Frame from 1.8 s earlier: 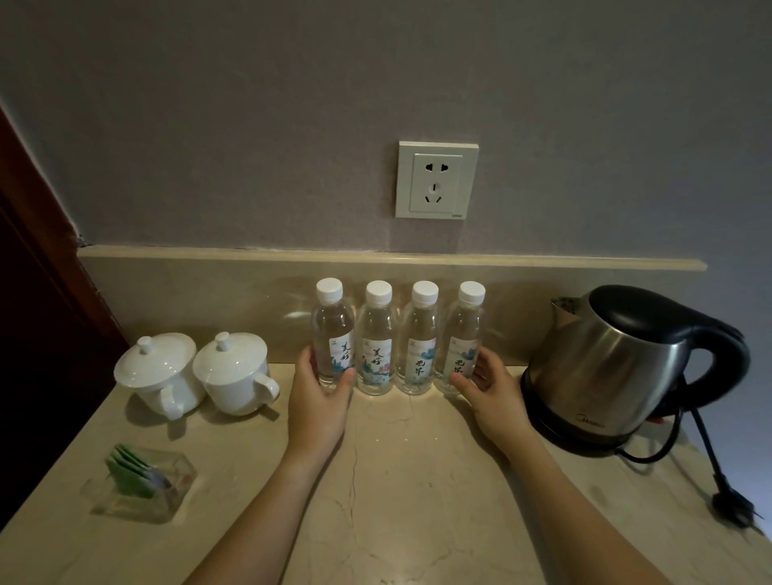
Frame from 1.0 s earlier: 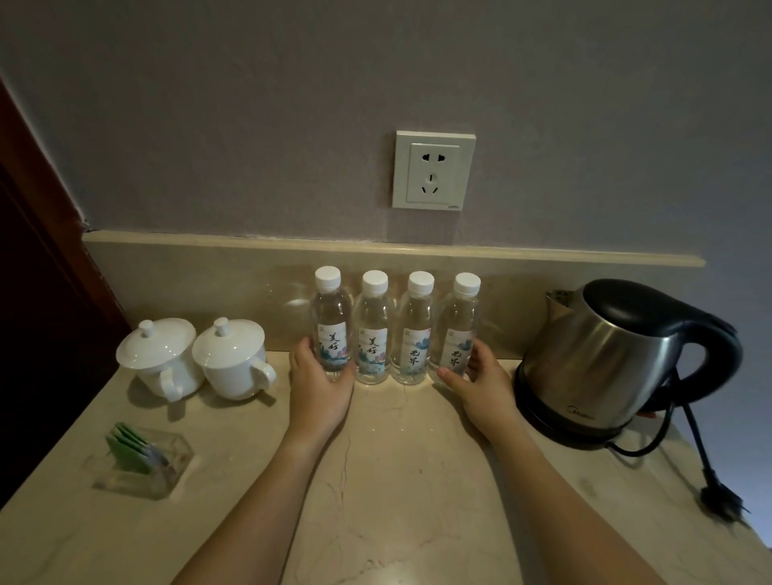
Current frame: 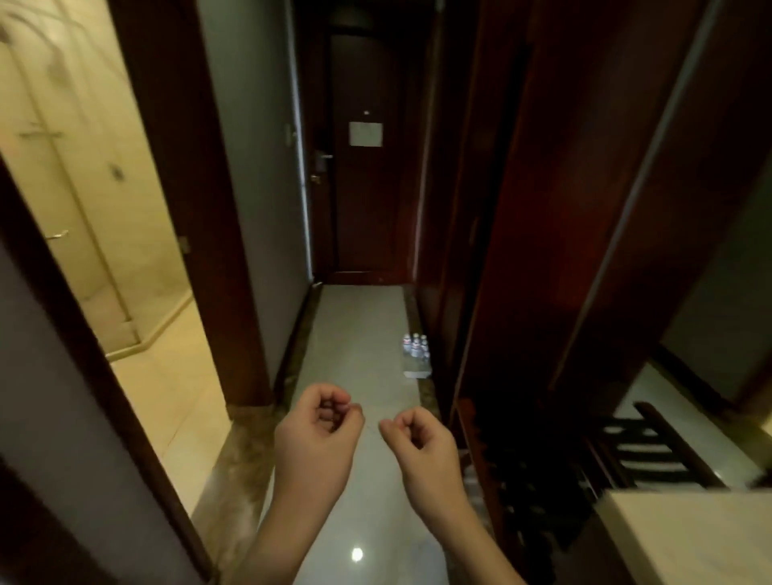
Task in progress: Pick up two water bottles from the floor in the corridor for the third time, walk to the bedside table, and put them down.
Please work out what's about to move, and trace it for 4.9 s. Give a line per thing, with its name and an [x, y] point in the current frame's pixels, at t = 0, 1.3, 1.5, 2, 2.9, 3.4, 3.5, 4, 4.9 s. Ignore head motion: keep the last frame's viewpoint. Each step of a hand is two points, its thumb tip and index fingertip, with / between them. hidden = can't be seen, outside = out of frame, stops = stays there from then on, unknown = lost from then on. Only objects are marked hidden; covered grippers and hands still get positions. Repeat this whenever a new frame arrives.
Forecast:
clear water bottle with white cap: [407, 346] [407, 346] [407, 346] [407, 346] [408, 344] [417, 271] [420, 242] [424, 157] [367, 180]
clear water bottle with white cap: [415, 350] [415, 350] [415, 350] [415, 350] [415, 348] [427, 276] [429, 247] [437, 162] [340, 201]
left hand: [356, 408]/[351, 404] [364, 199]/[362, 194] [372, 197]/[370, 193] [403, 204]/[403, 203] [411, 346]/[411, 342] [418, 274]/[418, 268] [422, 245]/[422, 238] [428, 159]/[432, 152] [352, 171]/[364, 163]
right hand: [379, 425]/[395, 442] [370, 199]/[372, 196] [379, 200]/[380, 197] [425, 211]/[424, 208] [410, 344]/[416, 340] [419, 273]/[427, 271] [423, 245]/[431, 240] [428, 162]/[435, 155] [350, 176]/[344, 170]

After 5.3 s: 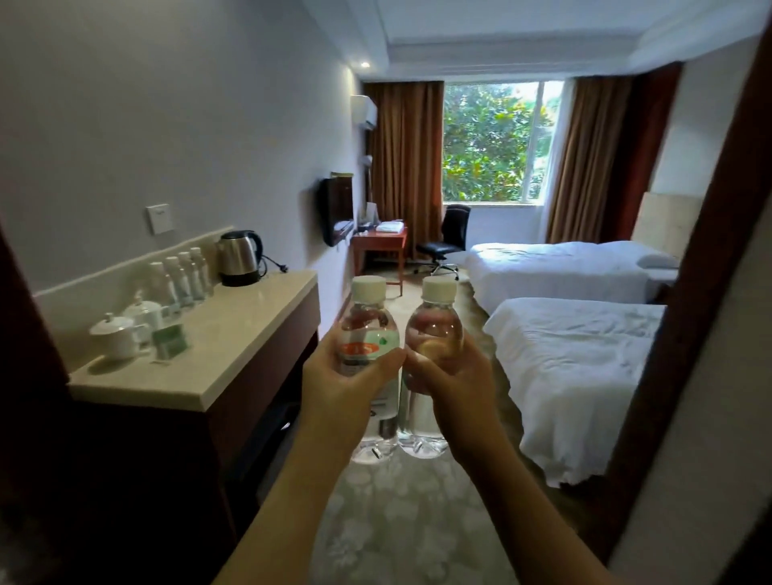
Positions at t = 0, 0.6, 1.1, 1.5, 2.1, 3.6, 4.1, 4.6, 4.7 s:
clear water bottle with white cap: [369, 369] [419, 246] [439, 211] [444, 207] [473, 200] [562, 190] [607, 192] [654, 200] [668, 202]
clear water bottle with white cap: [431, 367] [447, 251] [456, 213] [456, 209] [483, 201] [568, 194] [611, 193] [658, 201] [671, 202]
left hand: [406, 344]/[382, 319] [434, 232]/[429, 225] [449, 202]/[443, 197] [450, 201]/[445, 195] [480, 195]/[476, 191] [563, 186]/[566, 185] [607, 188]/[611, 188] [655, 195]/[661, 194] [668, 198]/[674, 198]
right hand: [398, 344]/[410, 323] [436, 238]/[442, 229] [448, 209]/[452, 200] [449, 204]/[454, 198] [477, 197]/[482, 193] [565, 191]/[571, 188] [608, 191]/[615, 189] [656, 199]/[665, 197] [669, 201]/[678, 200]

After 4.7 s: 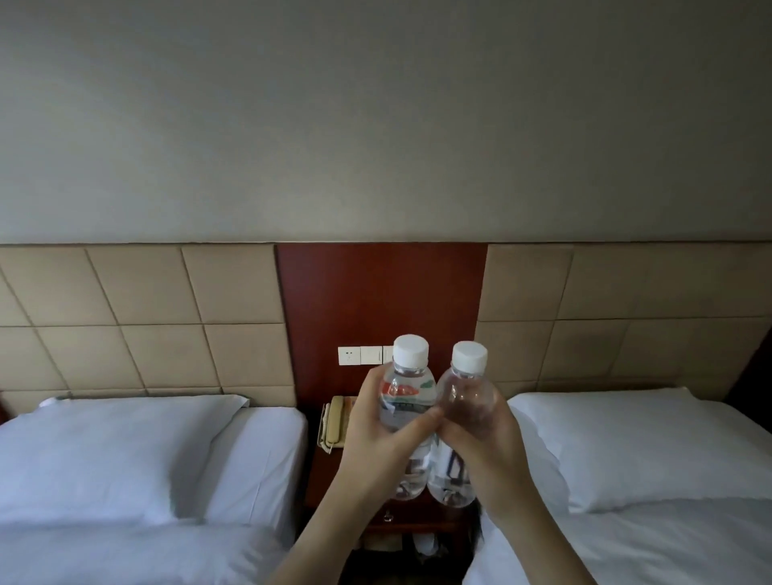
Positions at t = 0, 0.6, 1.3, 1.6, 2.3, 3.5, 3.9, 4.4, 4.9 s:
clear water bottle with white cap: [407, 416] [406, 374] [399, 425] [398, 424] [396, 394] stops
clear water bottle with white cap: [461, 422] [426, 375] [415, 425] [415, 424] [411, 396] [415, 394] stops
left hand: [438, 412]/[415, 375] [416, 376]/[409, 362] [406, 425]/[399, 414] [408, 440]/[396, 421] [405, 412]/[394, 397] [405, 411]/[390, 396] [406, 411]/[392, 397] [404, 409]/[392, 395] [400, 407]/[391, 396]
right hand: [435, 419]/[448, 377] [417, 380]/[421, 363] [408, 429]/[412, 416] [406, 439]/[411, 422] [403, 411]/[411, 398] stops

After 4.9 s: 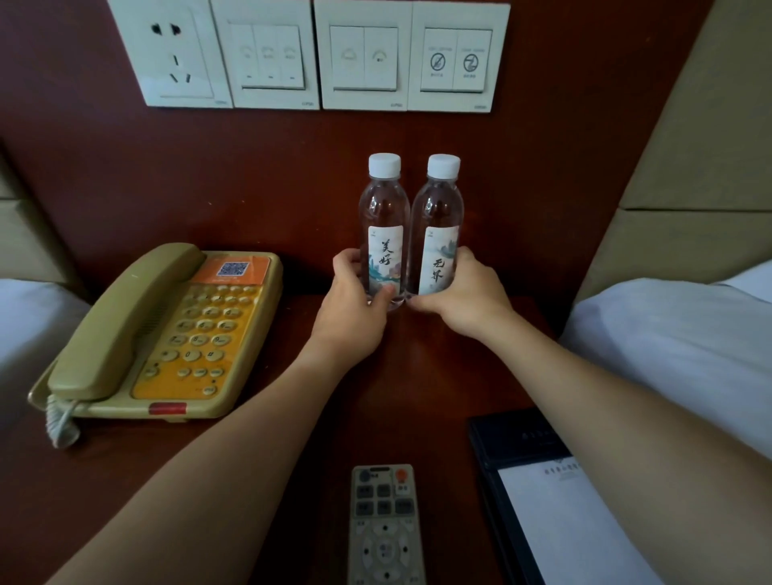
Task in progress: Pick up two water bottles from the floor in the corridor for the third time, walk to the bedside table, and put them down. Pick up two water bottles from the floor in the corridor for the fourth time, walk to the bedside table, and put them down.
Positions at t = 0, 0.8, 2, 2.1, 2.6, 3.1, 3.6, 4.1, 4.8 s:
left hand: [389, 285]/[361, 251] [400, 297]/[361, 259] unknown
right hand: [407, 304]/[439, 264] [406, 313]/[428, 277] unknown

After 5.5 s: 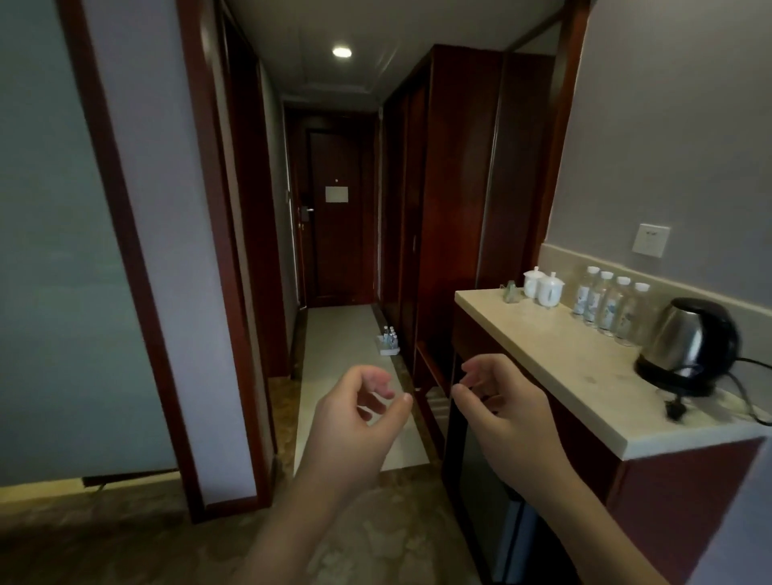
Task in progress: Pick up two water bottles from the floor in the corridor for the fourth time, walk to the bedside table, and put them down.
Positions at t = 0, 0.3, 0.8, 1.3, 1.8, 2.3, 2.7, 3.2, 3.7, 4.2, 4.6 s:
left hand: [405, 391]/[397, 383] [393, 290]/[385, 278] [351, 243]/[344, 246] [374, 226]/[367, 228] [366, 213]/[365, 213] [361, 207]/[360, 205] [368, 204]/[368, 204] [371, 210]/[371, 210] [380, 220]/[380, 220] [384, 281]/[384, 278] [385, 332]/[386, 327]
right hand: [450, 386]/[456, 373] [404, 287]/[408, 277] [357, 249]/[361, 243] [376, 228]/[385, 231] [367, 213]/[370, 214] [362, 206]/[363, 205] [368, 207]/[370, 205] [371, 210]/[372, 209] [381, 222]/[382, 221] [389, 289]/[390, 287] [389, 338]/[395, 341]

